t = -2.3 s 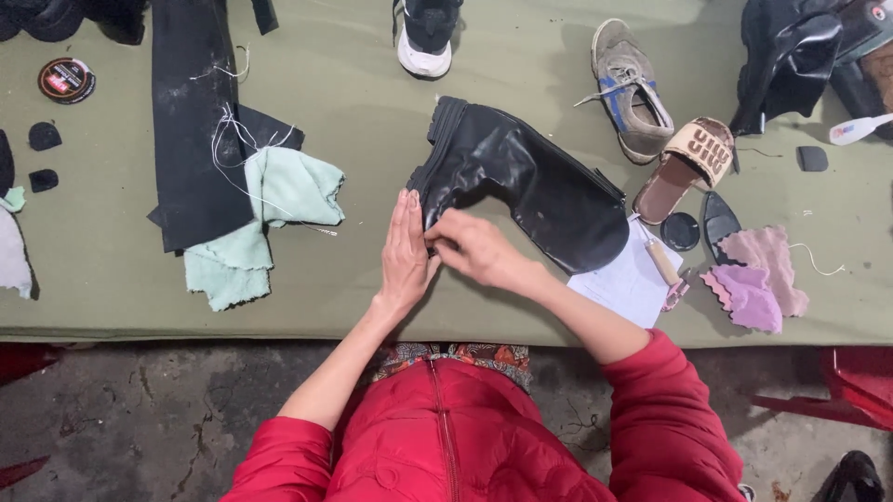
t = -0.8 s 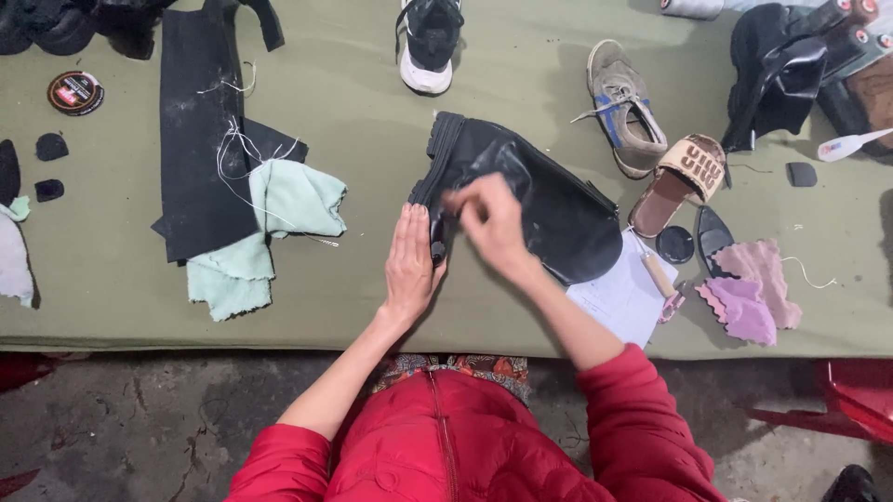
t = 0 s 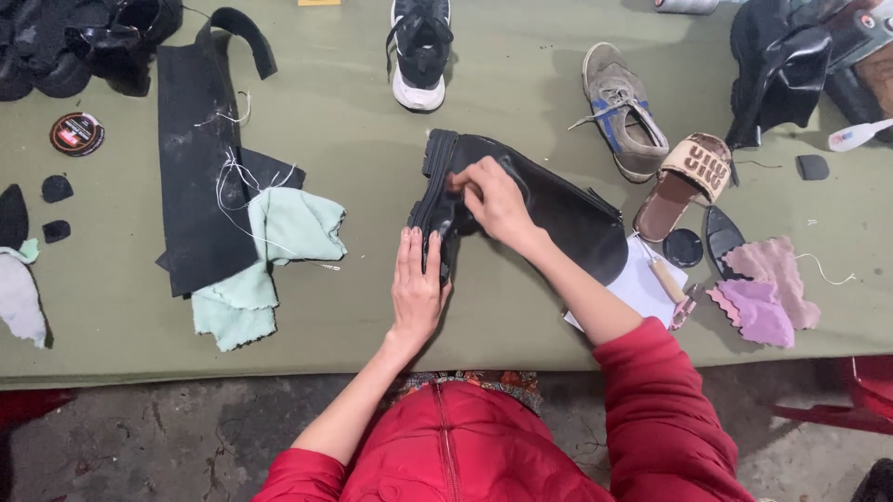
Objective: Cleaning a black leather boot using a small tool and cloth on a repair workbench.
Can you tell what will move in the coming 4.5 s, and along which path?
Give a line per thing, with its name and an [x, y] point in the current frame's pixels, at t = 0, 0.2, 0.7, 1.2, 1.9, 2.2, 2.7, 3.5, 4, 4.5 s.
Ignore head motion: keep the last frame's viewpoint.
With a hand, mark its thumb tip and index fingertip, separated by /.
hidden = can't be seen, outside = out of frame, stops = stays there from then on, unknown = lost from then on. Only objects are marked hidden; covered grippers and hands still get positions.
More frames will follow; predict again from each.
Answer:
tall black leather boot: [530, 198] [526, 191] [528, 193] [530, 193] [509, 198] [491, 196] [497, 200] [459, 194] [459, 193] [453, 196]
small brown polish applicator: [453, 183] [453, 204] [468, 207] [469, 221] [493, 152] [468, 140] [528, 163] [493, 226] [547, 265] [449, 156]
left hand: [443, 271]/[436, 236] [442, 270]/[434, 235] [442, 274]/[431, 235] [441, 276]/[430, 235] [440, 272]/[426, 234] [439, 273]/[421, 234] [427, 271]/[402, 227] [362, 244]/[368, 210] [361, 245]/[369, 209] [368, 249]/[372, 209]
right hand: [467, 190]/[459, 184] [471, 208]/[458, 201] [481, 215]/[474, 210] [482, 211]/[477, 212] [498, 152]/[500, 153] [479, 139]/[477, 139] [542, 162]/[535, 161] [500, 226]/[500, 232] [547, 256]/[543, 261] [451, 152]/[452, 156]

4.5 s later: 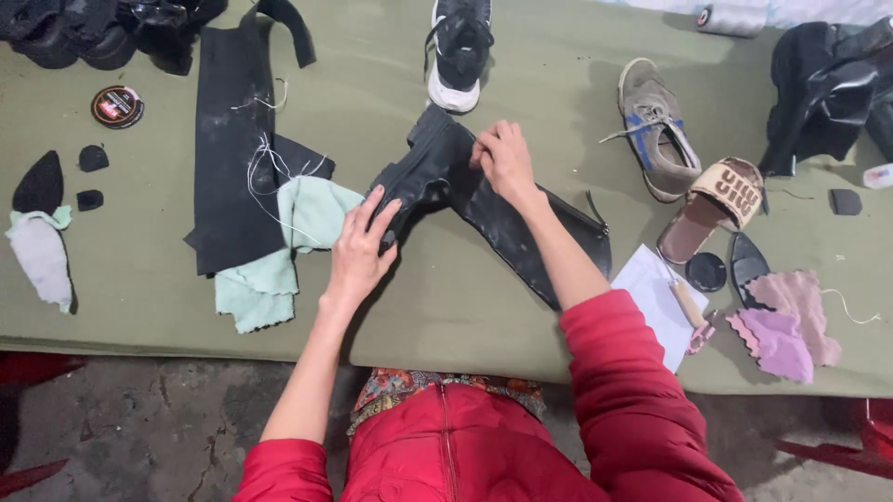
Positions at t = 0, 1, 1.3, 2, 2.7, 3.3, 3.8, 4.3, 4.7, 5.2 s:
tall black leather boot: [477, 199] [477, 196] [481, 196] [477, 191] [477, 191] [476, 186] [482, 201] [492, 201] [466, 203] [480, 220]
small brown polish applicator: [476, 159] [509, 244] [579, 287] [532, 274] [559, 294] [576, 245] [526, 206] [545, 209] [506, 233] [536, 173]
left hand: [388, 245]/[396, 205] [385, 242]/[380, 197] [386, 243]/[383, 198] [386, 240]/[376, 195] [387, 240]/[380, 195] [398, 233]/[382, 196] [417, 263]/[395, 225] [411, 239]/[374, 203] [403, 160]/[360, 148] [401, 106]/[361, 109]
right hand: [478, 155]/[479, 159] [516, 242]/[517, 247] [576, 281]/[579, 284] [534, 272]/[532, 274] [559, 283]/[556, 286] [577, 241]/[573, 246] [531, 216]/[529, 193] [546, 215]/[541, 204] [482, 245]/[511, 216] [513, 207]/[523, 189]

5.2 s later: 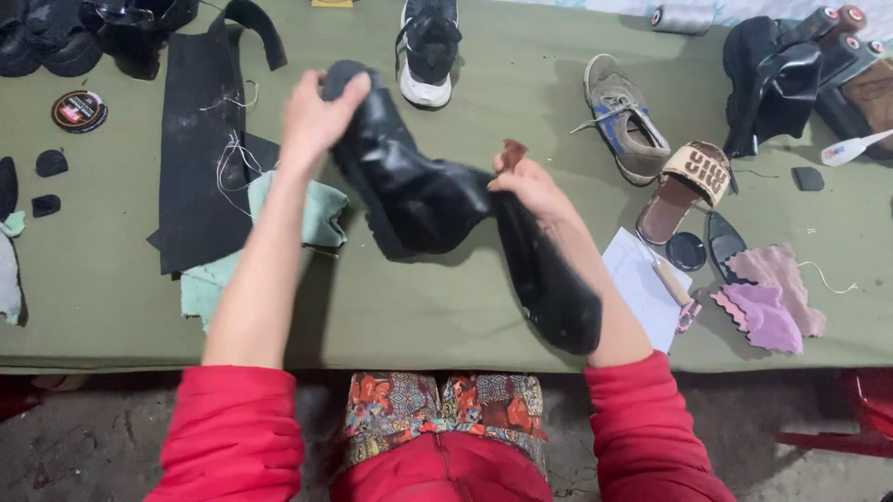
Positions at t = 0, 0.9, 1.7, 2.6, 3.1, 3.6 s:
tall black leather boot: [460, 202] [462, 198] [462, 210] [438, 214] [445, 213] [459, 217]
small brown polish applicator: [512, 153] [597, 173] [516, 241] hidden hidden [551, 255]
left hand: [373, 84]/[334, 95] [424, 232]/[396, 187] [437, 241]/[448, 204] [384, 254]/[384, 216] [393, 255]/[396, 229] [427, 266]/[395, 202]
right hand: [493, 189]/[501, 170] [559, 210]/[573, 181] [507, 237]/[519, 228] [459, 255]/[491, 249] [500, 251]/[511, 226] [531, 246]/[539, 245]

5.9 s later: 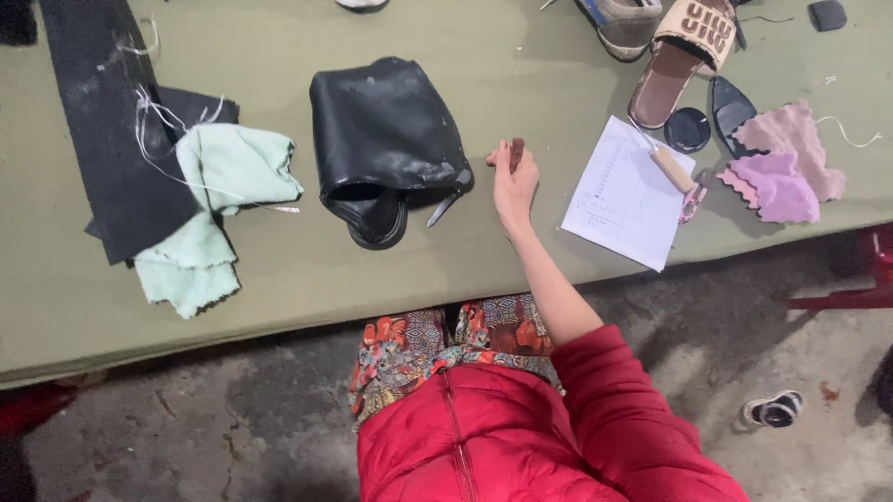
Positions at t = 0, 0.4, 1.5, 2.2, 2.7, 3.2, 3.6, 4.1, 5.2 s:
tall black leather boot: [385, 142] [385, 142] [385, 142] [385, 142] [387, 142] [415, 106] [400, 153] [393, 158] [377, 165]
small brown polish applicator: [516, 152] [512, 154] [510, 152] [527, 157] [462, 204] [535, 133] [505, 123] [471, 111] [414, 128]
right hand: [504, 146]/[494, 161] [499, 145]/[488, 163] [497, 144]/[487, 160] [514, 145]/[500, 169] [465, 173]/[445, 184] [527, 124]/[521, 120] [495, 143]/[505, 119] [458, 119]/[451, 111] [429, 117]/[427, 110]

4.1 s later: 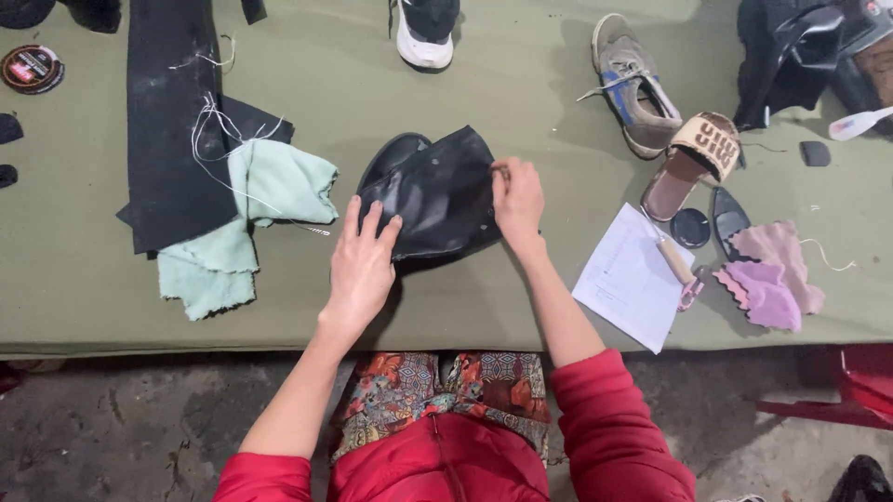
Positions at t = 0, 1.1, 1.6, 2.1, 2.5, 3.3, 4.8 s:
tall black leather boot: [430, 198] [419, 202] [451, 210] [450, 210] [450, 211] stops
small brown polish applicator: [501, 170] [449, 175] [713, 183] hidden hidden hidden [727, 226]
left hand: [382, 255]/[395, 222] [367, 247]/[375, 225] [361, 250]/[373, 229] [365, 248]/[376, 234] stops
right hand: [488, 175]/[483, 167] [464, 168]/[464, 162] [697, 194]/[702, 188] [693, 223]/[705, 218] [693, 227]/[703, 224] [711, 233]/[718, 229] [725, 228]/[734, 225]

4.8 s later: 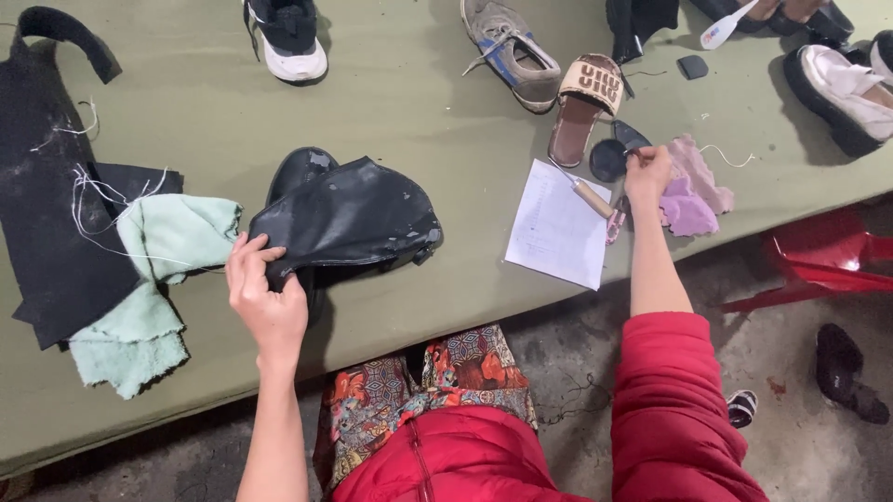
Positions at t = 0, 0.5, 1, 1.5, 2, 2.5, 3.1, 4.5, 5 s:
small brown polish applicator: [632, 153] [518, 185] [357, 229] [321, 192] [413, 174] [494, 157] [626, 154] hidden hidden
round black polish tin: [607, 160] [607, 160] [607, 160] [607, 160] [607, 160] [607, 160] [607, 160] [650, 139] [610, 165]
left hand: [280, 272]/[283, 257] [283, 269]/[283, 255] [278, 266]/[280, 260] [285, 265]/[291, 260] [293, 267]/[296, 259] [299, 266]/[298, 256] stops
right hand: [631, 156]/[638, 151] [608, 165]/[616, 162] [365, 220]/[364, 209] [321, 186]/[319, 181] [377, 202]/[374, 199] [492, 166]/[487, 163] [630, 147]/[627, 146] [673, 155]/[670, 164] [632, 149]/[636, 151]

